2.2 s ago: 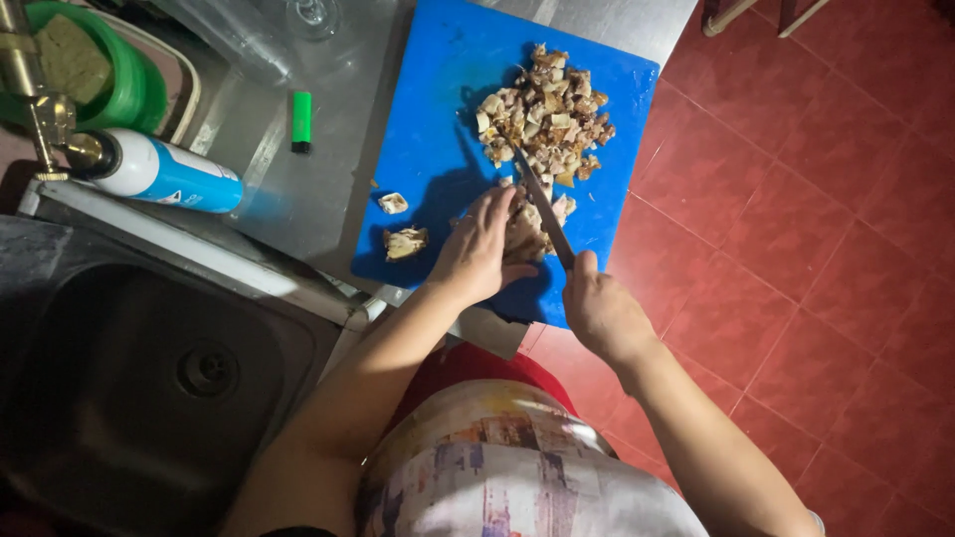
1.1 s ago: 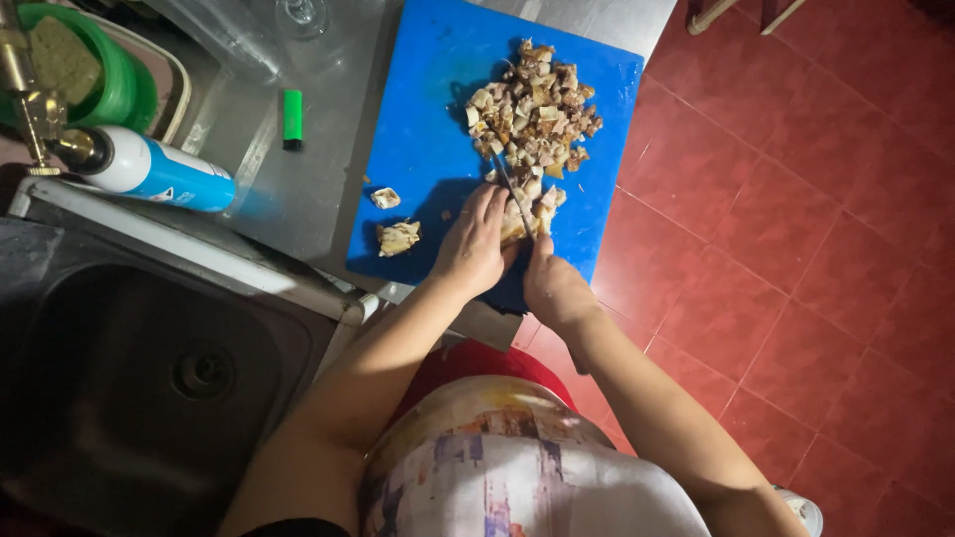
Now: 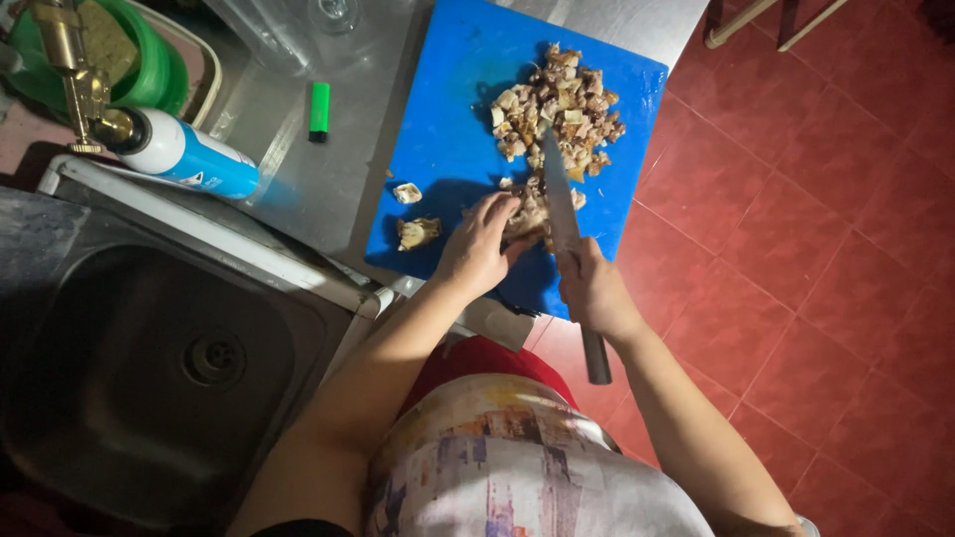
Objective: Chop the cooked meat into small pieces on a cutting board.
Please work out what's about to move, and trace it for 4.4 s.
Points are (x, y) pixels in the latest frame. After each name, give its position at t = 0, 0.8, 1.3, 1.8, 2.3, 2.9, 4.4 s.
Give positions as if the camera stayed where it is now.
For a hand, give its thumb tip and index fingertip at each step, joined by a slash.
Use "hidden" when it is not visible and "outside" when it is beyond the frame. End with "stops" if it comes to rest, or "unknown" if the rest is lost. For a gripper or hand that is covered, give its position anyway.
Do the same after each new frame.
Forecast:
kitchen knife: (569, 251) (560, 272) (541, 239) (548, 243) (555, 249) (547, 272) (564, 228)
slab of cooked meat: (527, 213) (529, 217) (529, 215) (523, 211) (516, 214) (510, 228) (499, 180)
left hand: (525, 245)/(518, 203) (520, 236)/(524, 202) (517, 232)/(520, 201) (526, 217)/(524, 199) (507, 212)/(506, 209) (505, 237)/(504, 217) (494, 190)/(496, 171)
right hand: (565, 257)/(572, 266) (571, 300)/(570, 288) (536, 261)/(551, 246) (539, 251)/(547, 237) (552, 253)/(549, 257) (550, 283)/(561, 283) (565, 232)/(555, 231)

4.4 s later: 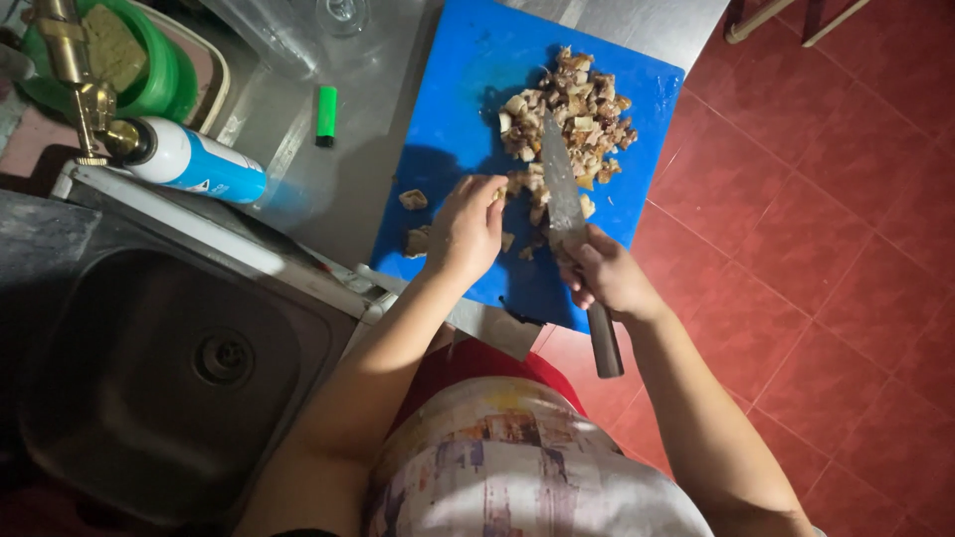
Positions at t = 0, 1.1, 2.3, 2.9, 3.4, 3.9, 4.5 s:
kitchen knife: (571, 240) (580, 318) (560, 296) (534, 272) (551, 292) (541, 300) (547, 293)
small chunk of cooked meat: hidden (511, 186) (494, 217) (496, 218) (496, 228) (493, 221) (494, 218)
left hand: (501, 200)/(504, 181) (499, 177)/(513, 178) (488, 236)/(484, 204) (494, 236)/(492, 220) (492, 236)/(489, 213) (489, 242)/(488, 221) (488, 224)/(483, 212)
right hand: (573, 244)/(563, 242) (584, 337)/(593, 331) (563, 315)/(569, 308) (534, 289)/(539, 277) (549, 301)/(557, 294) (542, 317)/(550, 304) (541, 305)/(549, 293)

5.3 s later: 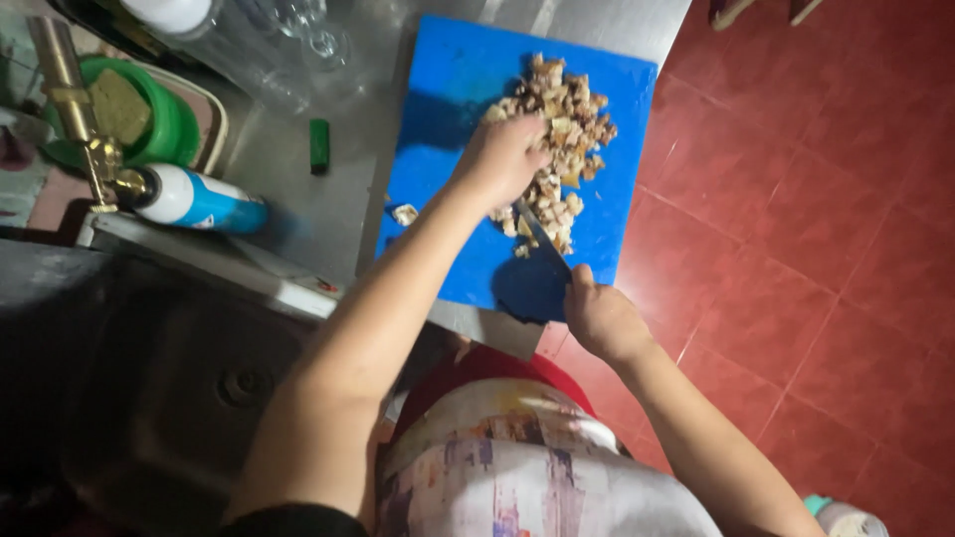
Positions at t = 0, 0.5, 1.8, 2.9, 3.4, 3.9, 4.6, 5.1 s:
kitchen knife: (575, 283) (569, 283) (547, 307) (548, 296) (548, 287) (599, 277) (587, 303) (554, 294)
left hand: (551, 158)/(549, 137) (483, 213)/(484, 219) (479, 238)/(477, 232) (484, 223)/(478, 215) (477, 190)/(475, 183) (526, 153)/(536, 147) (477, 210)/(485, 188) (481, 218)/(476, 212)
right hand: (566, 291)/(574, 286) (571, 297)/(577, 294) (553, 329)/(561, 316) (548, 305)/(554, 301) (544, 302)/(552, 295) (601, 290)/(609, 288) (583, 311)/(595, 307) (551, 304)/(562, 302)

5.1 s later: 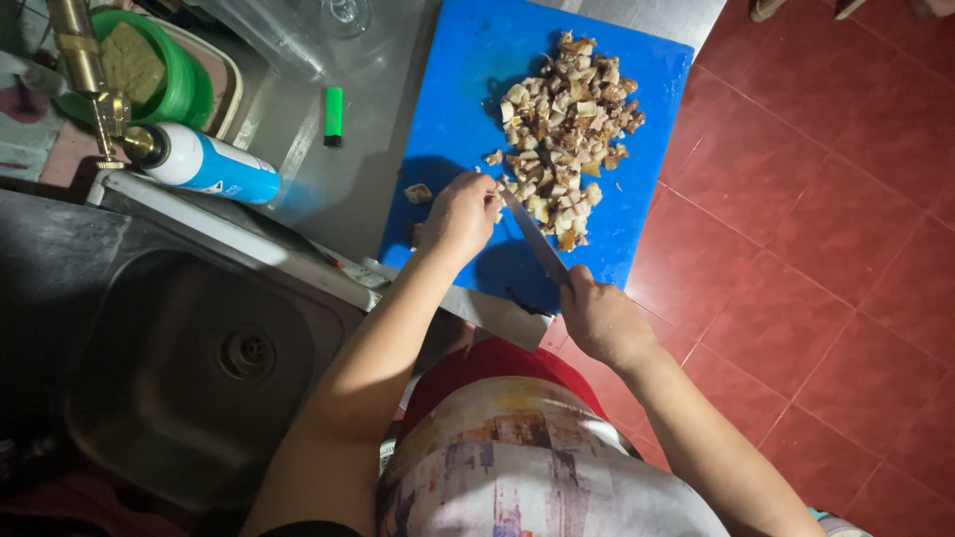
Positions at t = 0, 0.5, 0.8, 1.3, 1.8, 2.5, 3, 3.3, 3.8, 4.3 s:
kitchen knife: (566, 285) (555, 278) (567, 283) (651, 274) (624, 189) (643, 199) (606, 264) (586, 288) (581, 286) (580, 272)
small chunk of cooked meat: hidden hidden hidden hidden hidden hidden (516, 233) (510, 227) (509, 221) (511, 210)
left hand: (496, 201)/(491, 195) (496, 195)/(490, 193) (522, 155)/(520, 141) (519, 229)/(504, 204) (514, 147)/(514, 136) (546, 183)/(533, 180) (513, 230)/(513, 211) (514, 252)/(497, 231) (514, 248)/(503, 239) (520, 237)/(512, 234)
right hand: (562, 295)/(574, 293) (547, 282)/(556, 280) (567, 294)/(573, 287) (653, 277)/(654, 271) (625, 197)/(628, 192) (647, 205)/(640, 225) (602, 273)/(605, 281) (584, 304)/(592, 297) (593, 308)/(592, 298) (591, 285)/(590, 267)

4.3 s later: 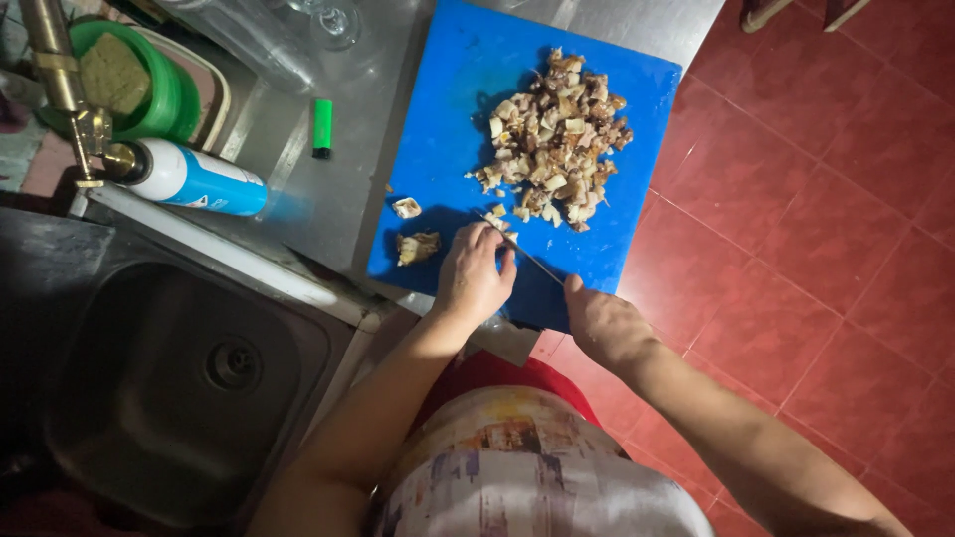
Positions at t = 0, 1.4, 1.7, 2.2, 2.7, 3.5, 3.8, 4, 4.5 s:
kitchen knife: (569, 288) (640, 237) (651, 243) (580, 327) (589, 303) (567, 294) (605, 280) (634, 254) (673, 215)
left hand: (508, 253)/(501, 250) (550, 147)/(550, 141) (560, 136)/(560, 127) (568, 184)/(567, 182) (517, 195)/(514, 190) (498, 252)/(494, 248) (504, 220)/(499, 205) (537, 163)/(543, 150) (523, 135)/(527, 119)
right hand: (579, 301)/(578, 283) (637, 262)/(668, 239) (644, 270)/(679, 242) (573, 350)/(589, 326) (591, 316)/(590, 309) (576, 315)/(570, 297) (604, 291)/(603, 279) (640, 266)/(635, 252) (670, 228)/(675, 200)

